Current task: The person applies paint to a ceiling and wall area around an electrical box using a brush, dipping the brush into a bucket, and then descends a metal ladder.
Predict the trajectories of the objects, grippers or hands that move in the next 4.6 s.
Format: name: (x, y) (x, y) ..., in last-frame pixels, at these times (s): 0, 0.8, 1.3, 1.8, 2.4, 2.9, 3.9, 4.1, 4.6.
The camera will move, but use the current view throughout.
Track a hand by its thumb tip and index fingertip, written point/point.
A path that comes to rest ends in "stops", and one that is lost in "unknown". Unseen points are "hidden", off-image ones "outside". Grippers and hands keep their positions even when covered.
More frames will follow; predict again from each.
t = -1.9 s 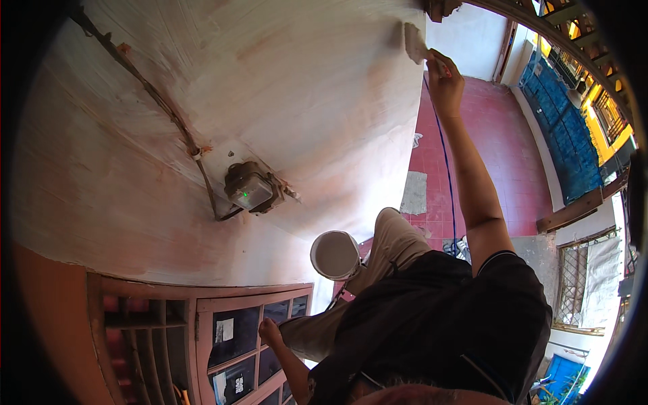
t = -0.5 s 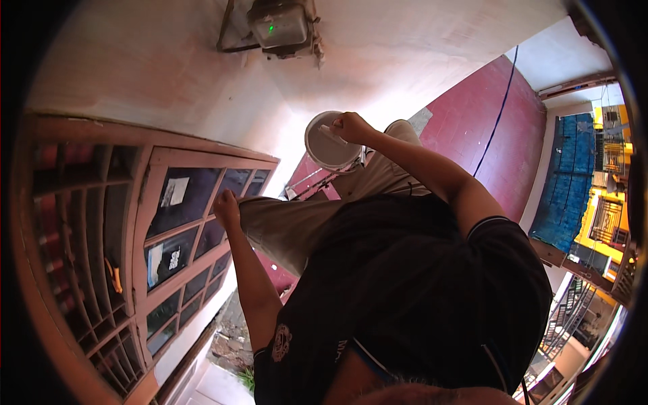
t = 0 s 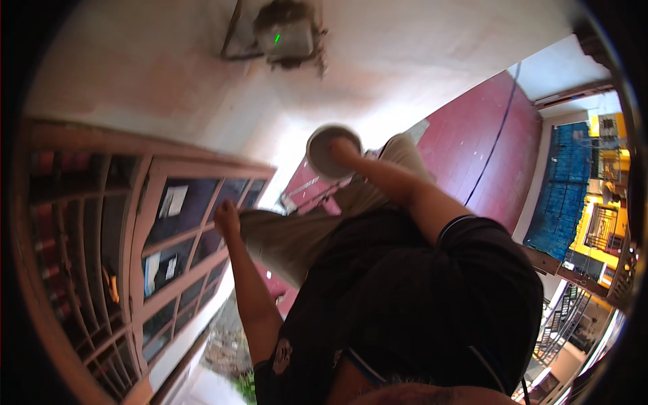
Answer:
wide paint brush: (332, 150) (331, 140) (335, 142) (436, 17) hidden hidden hidden hidden hidden
right hand: (332, 144)/(332, 146) (336, 131)/(340, 136) (358, 120)/(351, 129) (481, 36)/(468, 27) unknown

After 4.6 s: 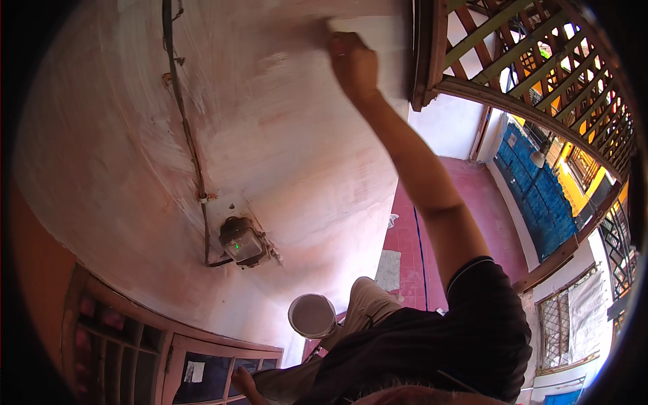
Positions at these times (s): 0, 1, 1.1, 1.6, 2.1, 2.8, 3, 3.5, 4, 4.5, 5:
wide paint brush: (333, 29) (304, 311) (310, 315) (310, 315) (314, 308) (293, 241) (283, 157) (298, 41) (296, 37) (295, 37) (293, 32)
right hand: (334, 38)/(332, 37) (297, 302)/(304, 301) (303, 308)/(309, 306) (308, 311)/(309, 311) (315, 286)/(319, 292) (322, 217)/(315, 221) (327, 139)/(319, 140) (336, 28)/(333, 29) (305, 36)/(308, 30) (327, 22)/(324, 29) (297, 34)/(301, 33)

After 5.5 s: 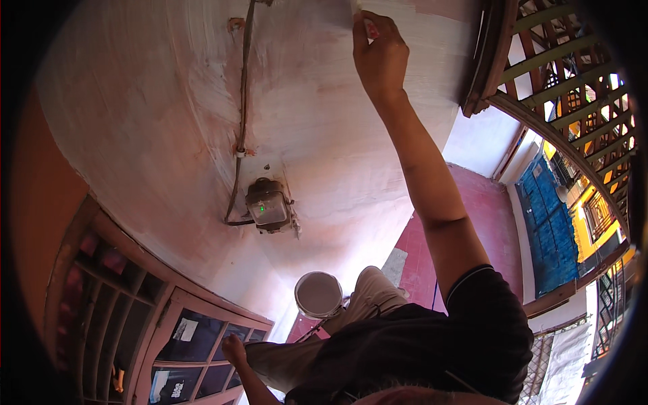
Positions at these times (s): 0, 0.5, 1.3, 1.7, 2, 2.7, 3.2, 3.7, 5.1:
wide paint brush: (357, 13) (276, 43) (269, 66) (341, 67) (261, 90) (356, 110) (318, 281) (313, 291) (313, 291)
right hand: (356, 16)/(362, 13) (295, 38)/(296, 40) (281, 66)/(285, 63) (348, 78)/(353, 69) (270, 101)/(276, 92) (382, 119)/(382, 114) (315, 272)/(323, 273) (311, 291)/(315, 292) (313, 288)/(316, 287)

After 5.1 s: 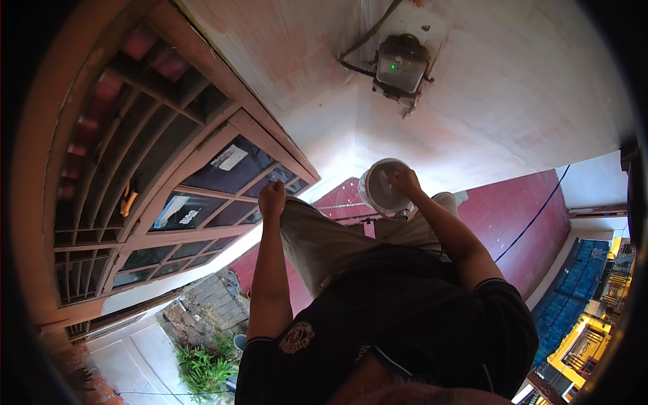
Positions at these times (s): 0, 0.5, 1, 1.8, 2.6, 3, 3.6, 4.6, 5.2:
wide paint brush: (388, 178) (387, 175) (377, 179) (401, 181) (372, 135) (307, 101) (339, 76) (290, 110) (287, 103)
right hand: (390, 175)/(393, 175) (387, 171)/(389, 173) (375, 175)/(377, 179) (423, 182)/(416, 181) (393, 152)/(394, 147) (327, 114)/(328, 104) (344, 96)/(348, 86) (311, 121)/(310, 112) (306, 114)/(306, 104)

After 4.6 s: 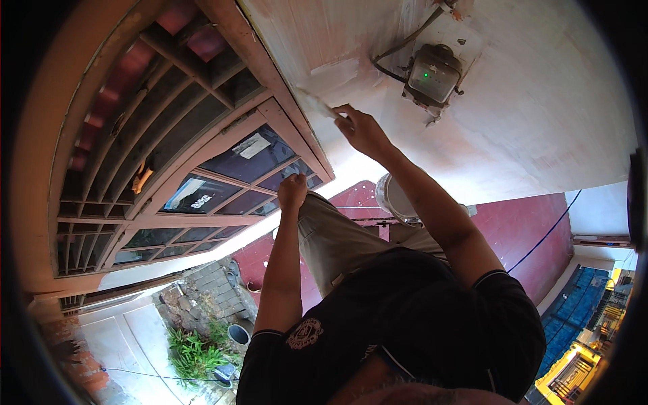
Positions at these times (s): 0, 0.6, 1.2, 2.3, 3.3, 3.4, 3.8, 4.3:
wide paint brush: (318, 105) (316, 97) (336, 91) (340, 109) (374, 95) (368, 93) (331, 102) (335, 99)
right hand: (337, 119)/(337, 109) (335, 111)/(335, 101) (352, 103)/(353, 94) (353, 122)/(354, 113) (377, 112)/(381, 106) (371, 112)/(375, 105) (346, 119)/(349, 110) (345, 115)/(348, 105)

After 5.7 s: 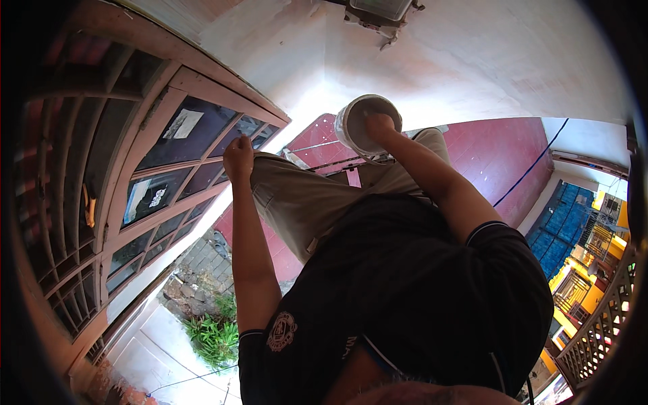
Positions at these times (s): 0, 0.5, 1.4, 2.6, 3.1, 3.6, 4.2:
wide paint brush: (368, 116) (368, 126) (362, 104) (212, 32) (220, 39) outside outside
right hand: (368, 121)/(367, 119) (382, 127)/(384, 129) (382, 107)/(385, 110) (248, 34)/(242, 23) (256, 39)/(252, 26) (300, 5)/outside outside

